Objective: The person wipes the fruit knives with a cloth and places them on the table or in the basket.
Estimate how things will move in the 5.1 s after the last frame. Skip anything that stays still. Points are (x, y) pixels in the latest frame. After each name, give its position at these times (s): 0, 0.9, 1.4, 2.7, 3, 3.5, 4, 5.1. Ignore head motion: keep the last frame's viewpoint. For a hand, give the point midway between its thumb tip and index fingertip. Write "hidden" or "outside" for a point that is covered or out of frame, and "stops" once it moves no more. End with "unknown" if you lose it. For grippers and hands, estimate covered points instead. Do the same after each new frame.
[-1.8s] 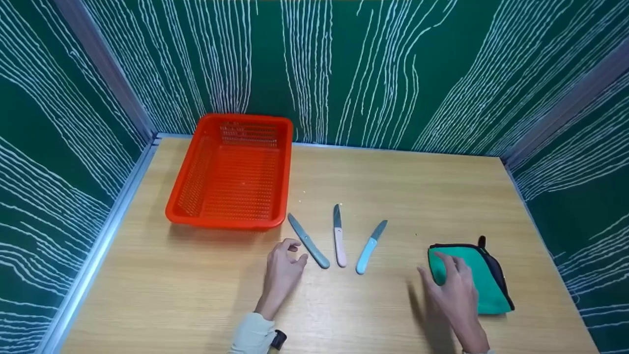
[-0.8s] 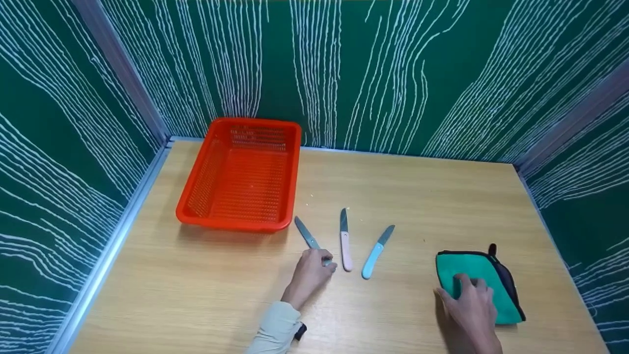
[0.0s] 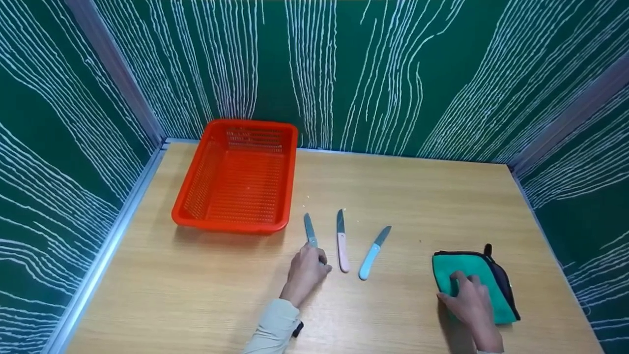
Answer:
grey-green handled fruit knife: (313, 242) (312, 241) (309, 242) (305, 238) (304, 238) (311, 240) (317, 245) (338, 254)
green cloth with black trim: (477, 278) (472, 279) (463, 282) (451, 290) (449, 288) (448, 293) (442, 287) (412, 254)
left hand: (341, 265) (328, 260) (319, 254) (311, 243) (308, 241) (311, 245) (314, 250) (331, 262)
right hand: (457, 283) (469, 285) (459, 276) (471, 268) (473, 265) (466, 270) (463, 274) (449, 249)

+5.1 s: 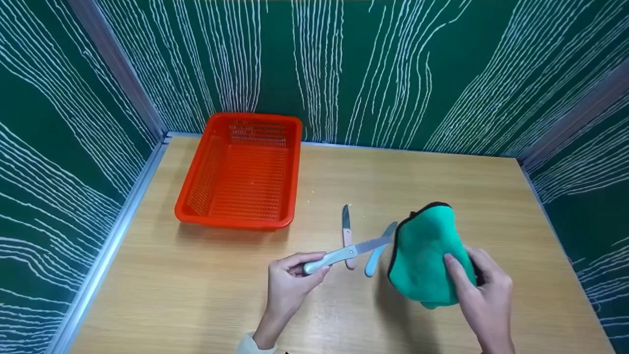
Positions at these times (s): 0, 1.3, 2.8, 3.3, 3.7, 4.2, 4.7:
grey-green handled fruit knife: (347, 253) (353, 262) (347, 260) (353, 261) (356, 263) (353, 266) (349, 265)
green cloth with black trim: (429, 256) (393, 253) (419, 276) (402, 272) (399, 254) (391, 256) (388, 255)
right hand: (462, 247) (387, 265) (448, 258) (430, 257) (392, 266) (389, 270) (395, 268)

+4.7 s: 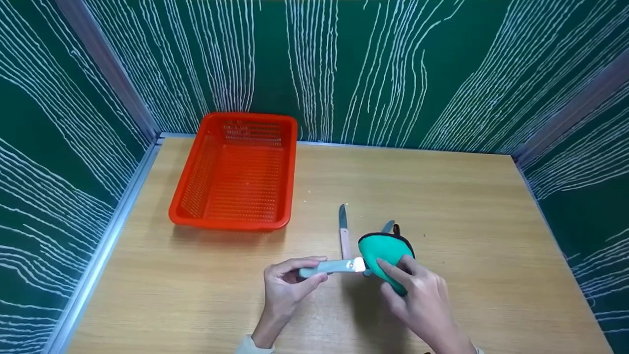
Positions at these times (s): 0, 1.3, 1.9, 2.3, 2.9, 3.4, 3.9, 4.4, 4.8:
grey-green handled fruit knife: (347, 265) (338, 255) (343, 258) (346, 260) (344, 262) (343, 263) (342, 262) (336, 257) (336, 257)
green cloth with black trim: (386, 255) (410, 273) (396, 271) (384, 257) (381, 254) (382, 254) (389, 273) (401, 277) (407, 274)
left hand: (335, 266) (326, 260) (331, 262) (334, 264) (333, 264) (331, 266) (328, 265) (323, 263) (323, 263)
right hand: (394, 268) (440, 252) (425, 254) (389, 263) (377, 273) (385, 272) (403, 267) (423, 260) (435, 254)

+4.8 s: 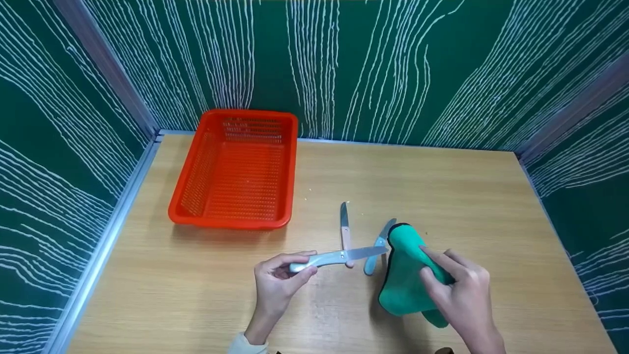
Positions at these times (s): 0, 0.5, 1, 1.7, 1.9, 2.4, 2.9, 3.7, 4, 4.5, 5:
green cloth with black trim: (410, 273) (403, 272) (390, 254) (386, 252) (385, 253) (388, 269) (398, 273) (397, 278) (398, 278) (402, 274) (399, 272)
right hand: (438, 254) (433, 256) (395, 263) (385, 270) (387, 270) (401, 265) (416, 261) (416, 263) (418, 261) (428, 255) (430, 252)

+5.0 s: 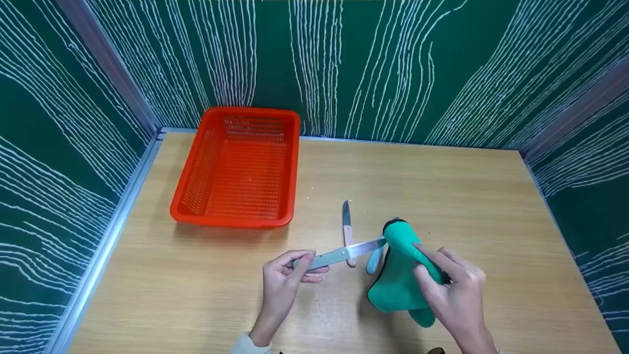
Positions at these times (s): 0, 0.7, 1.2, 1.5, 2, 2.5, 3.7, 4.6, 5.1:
green cloth with black trim: (402, 272) (378, 258) (379, 252) (383, 252) (387, 252) (388, 271) (393, 276) (387, 255) (388, 252)
right hand: (433, 252) (388, 261) (371, 269) (376, 269) (386, 268) (403, 263) (417, 260) (378, 273) (390, 268)

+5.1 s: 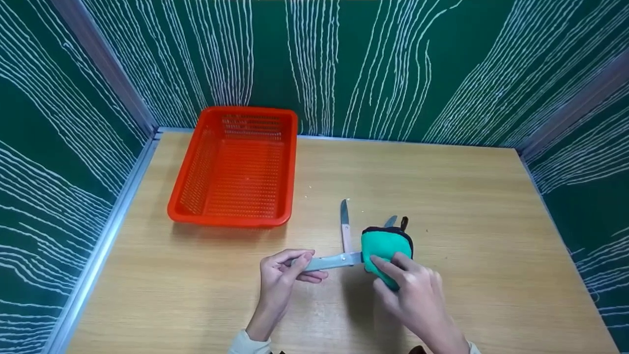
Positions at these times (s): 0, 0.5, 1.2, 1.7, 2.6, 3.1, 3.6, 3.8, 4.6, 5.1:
green cloth with black trim: (386, 250) (387, 267) (400, 271) (390, 269) (382, 251) (381, 251) (391, 266) (397, 267) (396, 262) (385, 263)
right hand: (388, 265) (405, 258) (426, 254) (416, 256) (369, 265) (381, 264) (410, 255) (418, 252) (424, 247) (406, 252)

